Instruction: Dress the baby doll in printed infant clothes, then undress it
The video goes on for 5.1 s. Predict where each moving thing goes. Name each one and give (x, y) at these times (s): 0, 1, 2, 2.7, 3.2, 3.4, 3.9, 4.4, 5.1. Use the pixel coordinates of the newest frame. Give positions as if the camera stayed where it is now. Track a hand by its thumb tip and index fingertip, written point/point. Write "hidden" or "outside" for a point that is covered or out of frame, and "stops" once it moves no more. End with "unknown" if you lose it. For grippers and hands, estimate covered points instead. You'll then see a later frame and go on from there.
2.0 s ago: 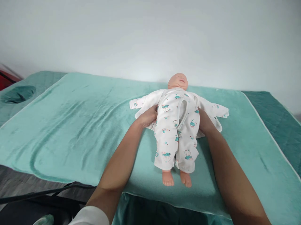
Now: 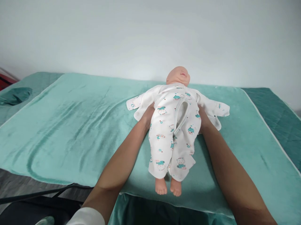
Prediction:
white printed baby pants: (174, 129) (174, 129) (173, 128) (172, 131) (172, 130) (172, 130) (173, 132) (172, 138) (171, 143)
right hand: (184, 108)/(184, 108) (186, 107)/(186, 106) (193, 108)/(192, 102) (181, 92)/(186, 97) (182, 91)/(181, 90) (186, 96)/(182, 92) (196, 151)/(199, 137) (171, 176)/(166, 171) (166, 187)/(165, 192)

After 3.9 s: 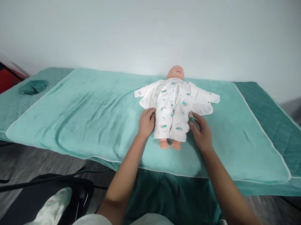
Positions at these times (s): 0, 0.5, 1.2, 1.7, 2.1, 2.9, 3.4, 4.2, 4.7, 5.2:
left hand: (153, 115)/(157, 110) (157, 138)/(159, 135) (157, 142)/(157, 141) (170, 139)/(171, 138) (173, 139)/(176, 139) (154, 118)/(158, 113) (165, 114)/(166, 111) (165, 112)/(165, 107) (157, 118)/(158, 120) (153, 115)/(155, 119)
right hand: (190, 124)/(193, 114) (171, 141)/(167, 137) (167, 145)/(167, 148) (182, 143)/(180, 140) (187, 146)/(185, 146) (193, 124)/(190, 122) (184, 118)/(180, 115) (182, 122)/(182, 121) (186, 119)/(185, 123) (203, 111)/(204, 109)

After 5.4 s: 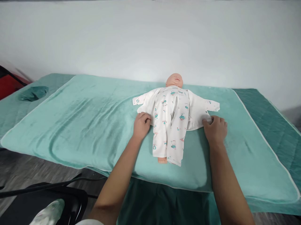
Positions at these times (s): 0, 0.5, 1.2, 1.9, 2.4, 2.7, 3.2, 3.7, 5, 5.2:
white printed baby shirt: (174, 102) (173, 103) (172, 103) (172, 108) stops
left hand: (148, 120)/(151, 122) (144, 114)/(140, 111) (145, 108)/(145, 109) (170, 86)/(171, 87) (176, 82)/(175, 84) (174, 84)/(174, 86) (173, 85)/(173, 87) (175, 85)/(173, 85) (172, 97)/(170, 99) (171, 96)/(170, 98)
right hand: (205, 120)/(211, 118) (188, 110)/(191, 110) (179, 120)/(179, 122) (175, 87)/(180, 90) (179, 83)/(179, 87) (176, 84)/(176, 87) (173, 87)/(175, 87) (171, 92)/(173, 88) (175, 98)/(177, 101) (177, 98)/(178, 102)

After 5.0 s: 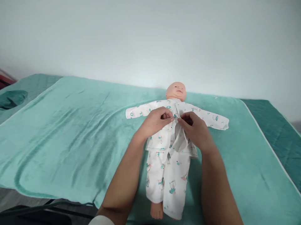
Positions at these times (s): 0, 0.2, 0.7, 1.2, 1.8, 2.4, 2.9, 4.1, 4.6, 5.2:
left hand: (174, 118)/(172, 120) (174, 117)/(171, 119) (181, 114)/(179, 116) (178, 114)/(178, 115) (180, 116)/(176, 116) (176, 106)/(181, 101) (175, 106)/(178, 102) (175, 106)/(179, 101) (173, 109)/(177, 106) (172, 130)/(171, 132)
right hand: (178, 119)/(180, 121) (181, 119)/(181, 122) (183, 116)/(183, 119) (180, 118)/(179, 116) (175, 121)/(175, 117) (184, 114)/(183, 111) (181, 110)/(178, 106) (181, 110)/(180, 105) (188, 112)/(185, 109) (176, 135)/(178, 136)

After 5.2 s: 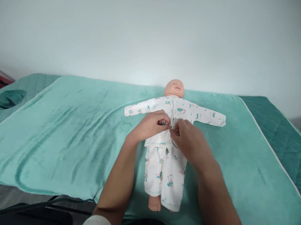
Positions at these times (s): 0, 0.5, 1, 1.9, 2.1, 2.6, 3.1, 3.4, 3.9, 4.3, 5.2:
left hand: (169, 126)/(169, 127) (170, 124)/(167, 126) (170, 123)/(167, 125) (174, 125)/(171, 126) (176, 126)/(172, 126) (175, 126)/(170, 127) (174, 126)/(170, 128) (174, 129)/(171, 127) (168, 128)/(171, 126) (172, 128)/(172, 123) (172, 125)/(169, 129)
right hand: (173, 131)/(176, 132) (174, 134)/(174, 130) (173, 128)/(175, 129) (175, 127)/(181, 135) (175, 123)/(180, 133) (173, 123)/(177, 134) (177, 119)/(177, 127) (178, 119)/(177, 127) (177, 118)/(177, 127) (176, 119)/(177, 127) (180, 117)/(180, 126)

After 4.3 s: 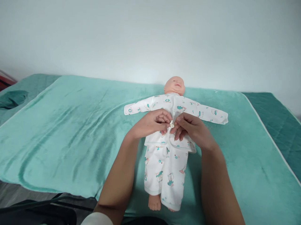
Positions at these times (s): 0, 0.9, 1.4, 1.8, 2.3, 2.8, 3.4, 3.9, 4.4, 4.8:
left hand: (171, 127)/(172, 122) (172, 124)/(169, 128) (168, 111)/(174, 107) (169, 112)/(175, 110) (170, 112)/(174, 110) (170, 108)/(175, 104) (172, 104)/(177, 97) (172, 105)/(177, 97) (172, 105)/(177, 97) (154, 107)/(158, 101)
right hand: (176, 117)/(176, 125) (180, 115)/(180, 125) (181, 112)/(176, 110) (179, 112)/(174, 111) (180, 112)/(175, 111) (186, 108)/(181, 107) (177, 105)/(175, 99) (177, 106)/(176, 97) (178, 106)/(175, 101) (190, 107)/(191, 100)

